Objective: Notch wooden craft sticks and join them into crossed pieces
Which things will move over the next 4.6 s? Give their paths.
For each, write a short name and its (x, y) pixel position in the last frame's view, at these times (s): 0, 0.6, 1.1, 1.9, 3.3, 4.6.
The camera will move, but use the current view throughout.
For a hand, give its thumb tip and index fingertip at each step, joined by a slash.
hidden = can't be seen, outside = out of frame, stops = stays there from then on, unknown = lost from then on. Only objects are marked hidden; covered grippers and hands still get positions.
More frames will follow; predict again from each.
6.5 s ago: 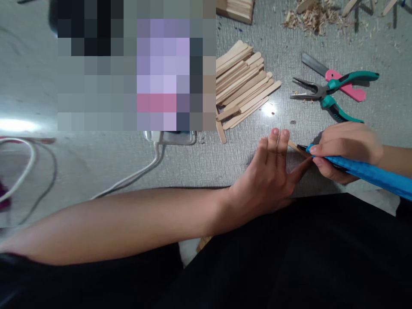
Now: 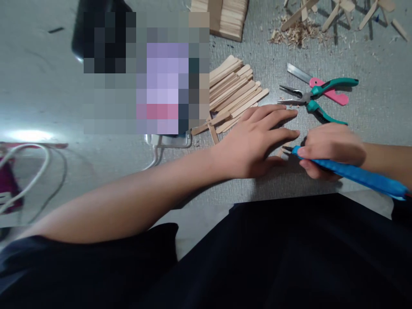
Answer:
blue utility knife: (345, 170) (351, 164) (350, 162) (342, 161) (342, 177) (331, 181)
short wooden craft stick: (283, 150) (288, 151) (290, 148) stops
left hand: (282, 159)/(297, 137) (281, 141)/(287, 136) (288, 203)/(300, 155) (283, 201)/(303, 150) (285, 200)/(299, 148) (285, 197)/(297, 150)

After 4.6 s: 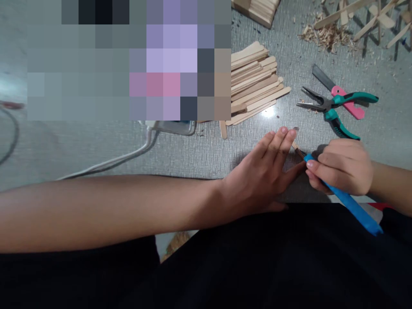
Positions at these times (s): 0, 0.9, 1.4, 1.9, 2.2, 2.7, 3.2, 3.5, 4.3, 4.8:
blue utility knife: (340, 193) (353, 182) (349, 184) (352, 182) (354, 181) (358, 179) (352, 183) (348, 186) (358, 180) (356, 179)

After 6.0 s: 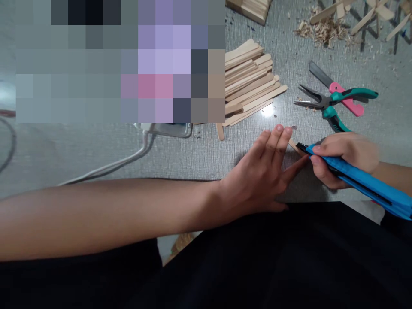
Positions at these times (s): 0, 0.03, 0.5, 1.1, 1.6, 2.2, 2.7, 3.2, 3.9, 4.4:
blue utility knife: (357, 177) (357, 177) (356, 172) (359, 173) (360, 169) (365, 167) (360, 173) (360, 171) stops
left hand: (284, 204)/(308, 150) (284, 204)/(308, 150) (298, 196)/(294, 166) (297, 183)/(295, 162) (299, 191)/(296, 160) (300, 203)/(294, 162) (308, 207)/(293, 162) (307, 204)/(295, 162) (309, 205)/(295, 162) (309, 208)/(295, 163)

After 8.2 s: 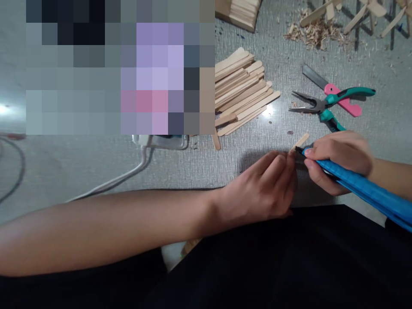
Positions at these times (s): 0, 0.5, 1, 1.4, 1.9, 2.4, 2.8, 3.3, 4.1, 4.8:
blue utility knife: (358, 185) (354, 187) (357, 185) (360, 179) (358, 176) (363, 174) (358, 176) (357, 177) (356, 179) (355, 180)
short wooden craft stick: (298, 145) (297, 145) (298, 150) (296, 152) (290, 149) (291, 153) (291, 151) stops
left hand: (308, 205)/(295, 165) (306, 209)/(293, 170) (303, 206)/(292, 167) (305, 210)/(293, 168) (302, 208)/(297, 183) (292, 201)/(301, 160) (288, 205)/(304, 155) (290, 203)/(304, 155) (287, 202)/(300, 152) (289, 202)/(305, 151)
right hand: (306, 158)/(309, 159) (307, 164)/(310, 167) (309, 167)/(309, 171) (309, 165)/(310, 166) (306, 164)/(306, 162) (311, 163)/(312, 164) (306, 166)/(309, 165) (307, 165)/(307, 169) unknown

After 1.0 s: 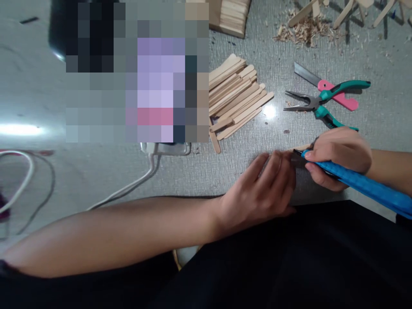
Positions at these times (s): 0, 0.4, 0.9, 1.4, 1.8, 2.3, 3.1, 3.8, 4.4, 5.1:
blue utility knife: (355, 179) (357, 174) (356, 170) (360, 168) (355, 171) (354, 172) (353, 174) stops
short wooden craft stick: (296, 149) (295, 151) (288, 147) (290, 152) (290, 150) (290, 150) (288, 149) stops
left hand: (304, 203)/(291, 165) (306, 207)/(292, 166) (303, 206)/(297, 181) (294, 199)/(300, 158) (291, 203)/(302, 152) (293, 202)/(302, 153) (290, 201)/(298, 150) (292, 200)/(303, 149) (292, 200)/(300, 150) (292, 200)/(303, 150)
right hand: (307, 164)/(307, 168) (307, 162)/(307, 164) (304, 162)/(303, 159) (308, 160)/(308, 162) (303, 163)/(305, 163) (304, 162)/(303, 166) unknown

